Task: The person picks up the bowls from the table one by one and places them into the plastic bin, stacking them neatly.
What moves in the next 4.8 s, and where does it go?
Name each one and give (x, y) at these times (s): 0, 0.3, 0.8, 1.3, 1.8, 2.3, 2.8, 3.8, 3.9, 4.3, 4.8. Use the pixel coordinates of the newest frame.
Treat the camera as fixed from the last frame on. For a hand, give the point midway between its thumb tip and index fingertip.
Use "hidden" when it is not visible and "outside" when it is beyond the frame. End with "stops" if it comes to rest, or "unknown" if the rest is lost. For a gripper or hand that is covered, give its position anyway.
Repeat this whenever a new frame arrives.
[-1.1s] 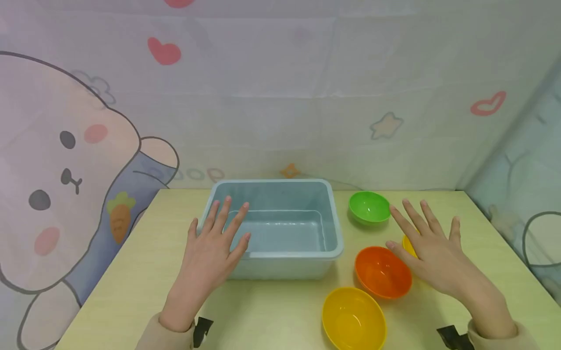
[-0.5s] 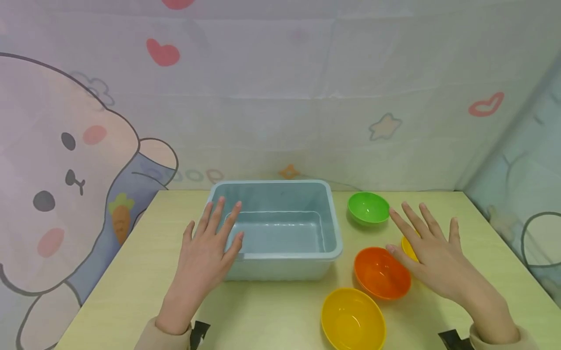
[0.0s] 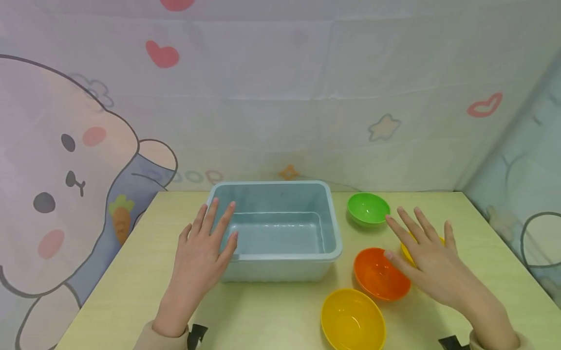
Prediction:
left hand: (236, 217) (234, 216) (226, 216) (216, 216) (212, 217) (209, 218) (207, 219) (200, 221) stops
right hand: (378, 231) (375, 235) (369, 244) (364, 259) (362, 268) (357, 278) (350, 285) (333, 305) (333, 308) (331, 313) (327, 315)

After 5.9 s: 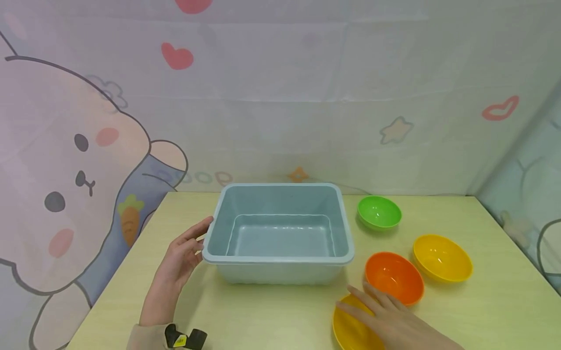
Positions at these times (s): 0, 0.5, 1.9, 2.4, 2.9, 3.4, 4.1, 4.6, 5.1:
yellow plastic bowl: (366, 326) (366, 326) (360, 321) (358, 317) (353, 316) (347, 317) (340, 303) (339, 284) (329, 266)
right hand: (336, 320) (336, 321) (329, 320) (328, 318) (326, 316) (321, 315) (319, 300) (323, 283) (315, 267)

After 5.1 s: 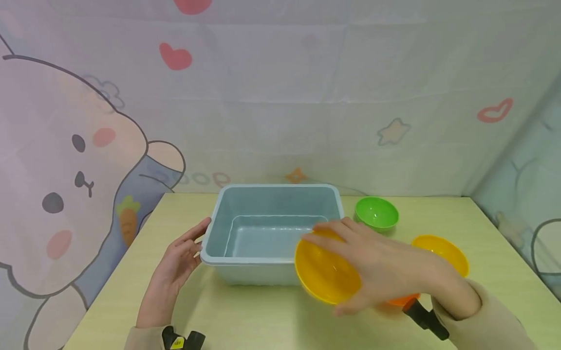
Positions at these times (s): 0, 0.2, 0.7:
yellow plastic bowl: (329, 266) (322, 254) (312, 239)
right hand: (315, 268) (308, 256) (300, 240)

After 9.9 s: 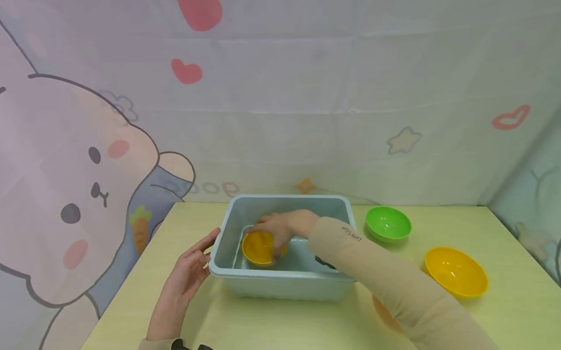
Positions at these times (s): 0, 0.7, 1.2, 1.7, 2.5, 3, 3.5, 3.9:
right hand: (259, 242) (266, 242) (272, 240) (278, 239) (288, 239) (294, 236) (300, 232) (308, 233)

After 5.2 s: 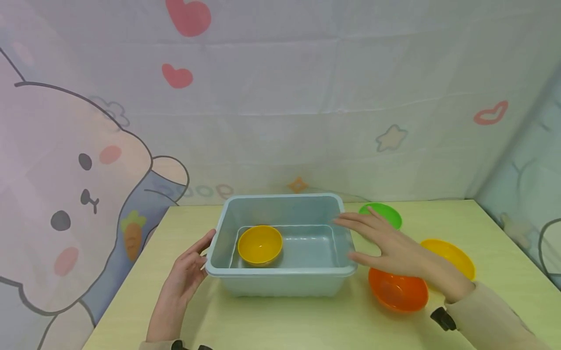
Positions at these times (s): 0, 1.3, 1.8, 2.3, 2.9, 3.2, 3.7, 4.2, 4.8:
right hand: (336, 233) (365, 250) (372, 259) (373, 264) (371, 271) stops

